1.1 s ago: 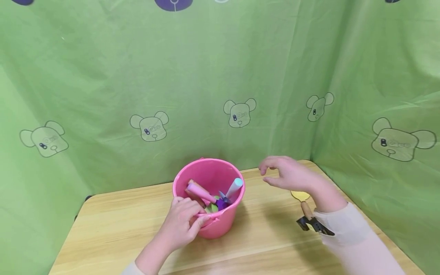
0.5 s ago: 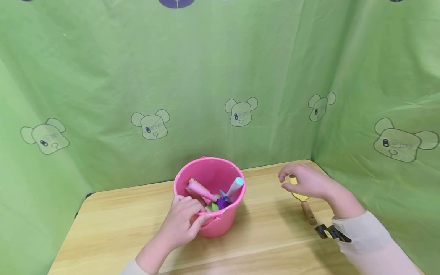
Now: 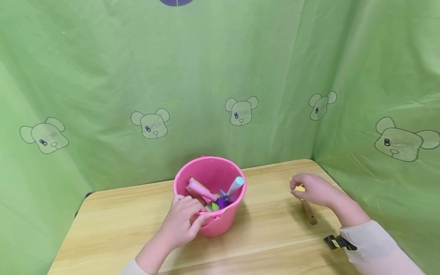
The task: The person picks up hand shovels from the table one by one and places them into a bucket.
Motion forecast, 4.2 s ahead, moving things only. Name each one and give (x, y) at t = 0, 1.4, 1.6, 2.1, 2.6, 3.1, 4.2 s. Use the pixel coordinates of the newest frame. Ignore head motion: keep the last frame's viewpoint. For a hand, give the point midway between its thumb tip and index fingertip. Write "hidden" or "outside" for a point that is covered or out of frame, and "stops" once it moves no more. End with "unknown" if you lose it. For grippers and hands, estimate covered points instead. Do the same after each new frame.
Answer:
right hand: (301, 191) (314, 204) (315, 206) (314, 209) (316, 208) (316, 204) (314, 199)

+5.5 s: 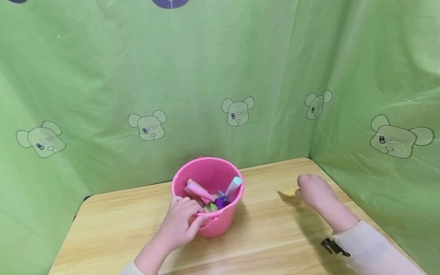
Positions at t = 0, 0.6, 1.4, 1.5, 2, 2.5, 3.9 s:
yellow hand shovel with wooden handle: (295, 193) (294, 194) (290, 197) (289, 197) (290, 188) (290, 179) (266, 149)
right hand: (311, 190) (311, 187) (305, 186) (304, 185) (304, 178) (300, 170) (283, 137)

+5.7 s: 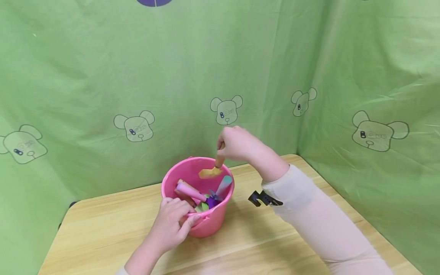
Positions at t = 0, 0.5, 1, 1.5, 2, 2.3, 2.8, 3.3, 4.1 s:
yellow hand shovel with wooden handle: (217, 169) (215, 176) (214, 180) (213, 183) (208, 186) (207, 187) (207, 189) stops
right hand: (228, 162) (227, 168) (226, 172) (224, 174) (218, 178) (217, 179) (218, 181) (219, 182) (221, 179)

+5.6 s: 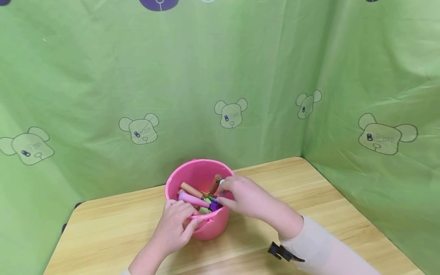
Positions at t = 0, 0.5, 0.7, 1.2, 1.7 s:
right hand: (228, 198) (228, 205) (228, 205) (230, 210) (230, 210)

